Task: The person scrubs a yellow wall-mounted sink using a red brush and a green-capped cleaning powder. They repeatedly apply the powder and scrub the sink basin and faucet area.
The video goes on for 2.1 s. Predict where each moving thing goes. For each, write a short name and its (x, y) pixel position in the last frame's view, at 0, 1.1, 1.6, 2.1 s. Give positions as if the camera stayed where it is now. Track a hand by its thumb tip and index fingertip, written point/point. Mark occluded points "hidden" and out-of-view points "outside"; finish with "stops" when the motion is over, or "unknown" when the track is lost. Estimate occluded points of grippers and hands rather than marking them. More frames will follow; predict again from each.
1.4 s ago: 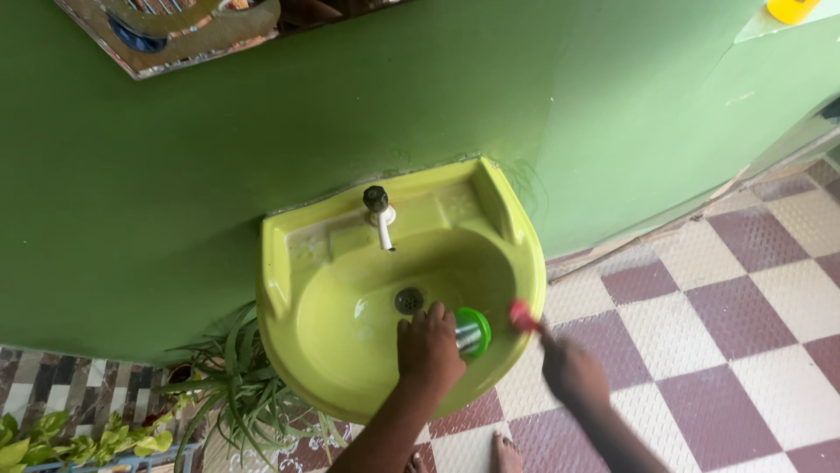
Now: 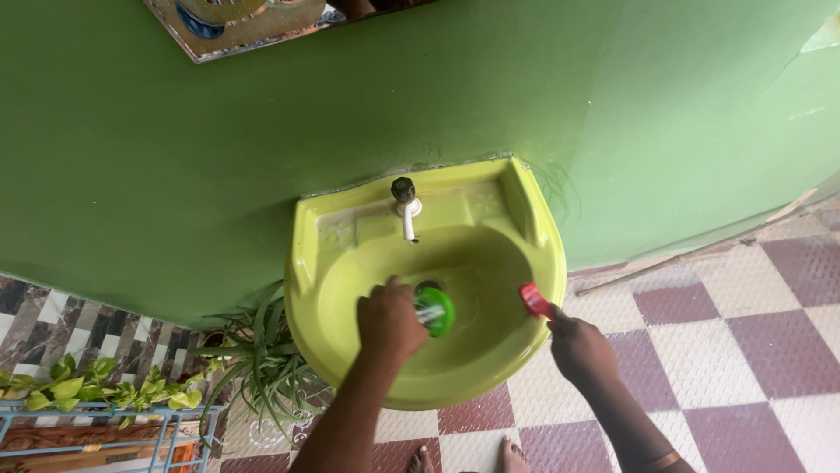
red scrub brush: (537, 302) (540, 328) (548, 287) (565, 274)
green-capped cleaning powder container: (429, 313) (489, 347) (492, 343) (499, 329)
left hand: (415, 326)/(407, 303) (471, 336)/(470, 333) (465, 347)/(470, 336) (471, 336)/(477, 324)
right hand: (555, 322)/(550, 306) (558, 358)/(555, 342) (568, 323)/(561, 304) (573, 305)/(572, 283)

